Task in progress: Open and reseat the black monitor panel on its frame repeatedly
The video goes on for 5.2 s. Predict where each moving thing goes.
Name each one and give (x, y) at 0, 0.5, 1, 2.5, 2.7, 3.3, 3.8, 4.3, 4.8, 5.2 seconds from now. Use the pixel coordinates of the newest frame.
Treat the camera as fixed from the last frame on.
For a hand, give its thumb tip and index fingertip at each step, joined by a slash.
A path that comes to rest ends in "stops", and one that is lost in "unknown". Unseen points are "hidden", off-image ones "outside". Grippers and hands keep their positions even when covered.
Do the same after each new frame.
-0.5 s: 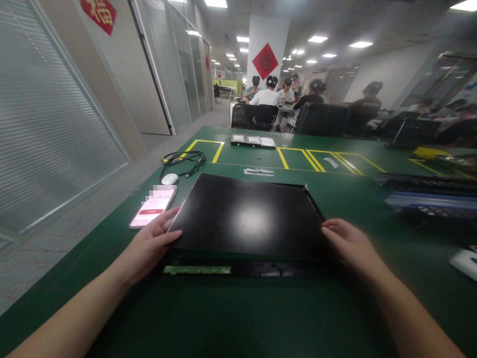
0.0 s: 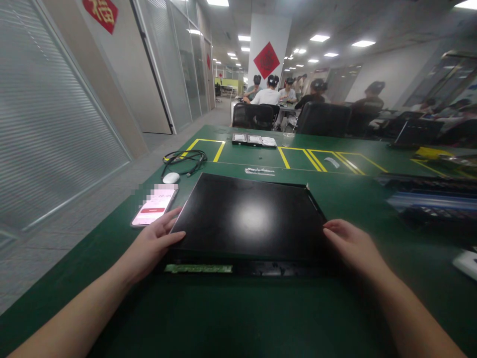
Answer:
left hand: (192, 232)/(189, 207) (191, 232)/(189, 207) (190, 230)/(189, 208) (190, 227)/(188, 208) (187, 227)/(187, 209) (188, 230)/(186, 212) (189, 232)/(188, 216) (192, 236)/(190, 219) (185, 251)/(193, 223) (175, 255)/(189, 235)
right hand: (324, 230)/(323, 229) (325, 229)/(324, 230) (326, 229)/(324, 230) (336, 217)/(328, 221) (334, 218)/(328, 221) (331, 220)/(328, 223) (327, 222)/(329, 227) (326, 223)/(329, 229) stops

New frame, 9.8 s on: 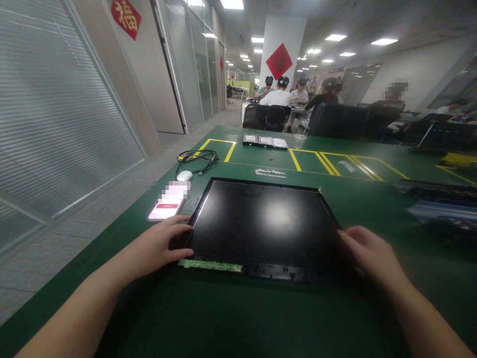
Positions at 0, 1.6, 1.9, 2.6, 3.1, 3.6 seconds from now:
left hand: (193, 251)/(194, 230) (190, 223)/(195, 215) (191, 222)/(192, 206) (194, 220)/(193, 207) (198, 225)/(200, 214) (199, 223)/(201, 218)

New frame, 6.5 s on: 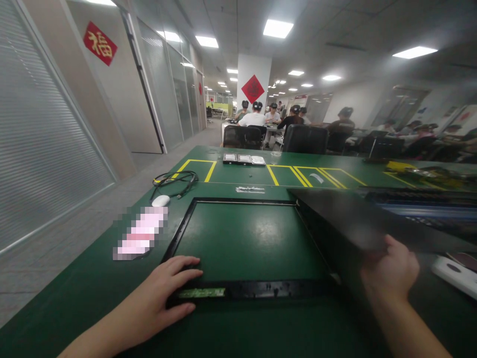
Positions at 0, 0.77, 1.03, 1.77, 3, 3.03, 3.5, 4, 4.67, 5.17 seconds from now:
black monitor panel: hidden hidden hidden (343, 221) hidden hidden (252, 241) (234, 238) (226, 236) (231, 238)
left hand: (189, 302)/(204, 274) (190, 303)/(206, 290) (190, 305)/(207, 294) (190, 308)/(205, 297) (169, 250)/(179, 241) (163, 247)/(177, 239) (120, 246)/(140, 232) (110, 244)/(136, 227) (122, 244)/(141, 226) unknown

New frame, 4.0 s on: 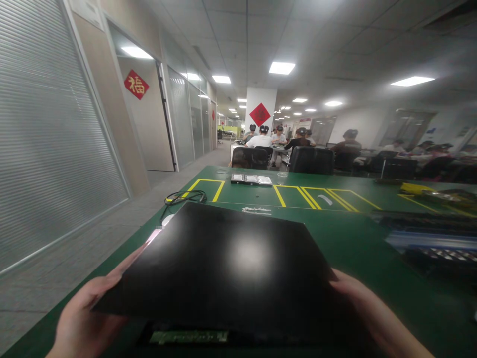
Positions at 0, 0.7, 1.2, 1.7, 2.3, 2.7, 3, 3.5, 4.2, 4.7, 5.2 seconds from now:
black monitor panel: (240, 264) (232, 261) (237, 263) (245, 263) (247, 263) (247, 260) (248, 262) (247, 260) (248, 262) stops
left hand: (123, 265)/(147, 247) (134, 266)/(152, 247) unknown
right hand: (327, 283)/(311, 270) (327, 270)/(324, 259) (328, 271)/(326, 264) (332, 271)/(330, 267) (333, 271)/(329, 268) (333, 271)/(328, 269) (333, 272)/(330, 269) (332, 273)/(330, 269) (330, 278)/(327, 274) (329, 277)/(327, 277) (331, 278)/(326, 278)

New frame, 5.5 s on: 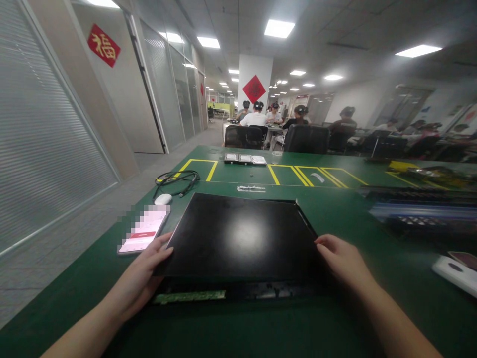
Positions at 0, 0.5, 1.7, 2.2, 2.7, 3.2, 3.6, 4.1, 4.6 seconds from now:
left hand: (179, 249)/(179, 230) (178, 251)/(179, 231) (179, 247)/(179, 230) (179, 245)/(180, 228) (177, 248)/(179, 233) (180, 251)/(183, 238) stops

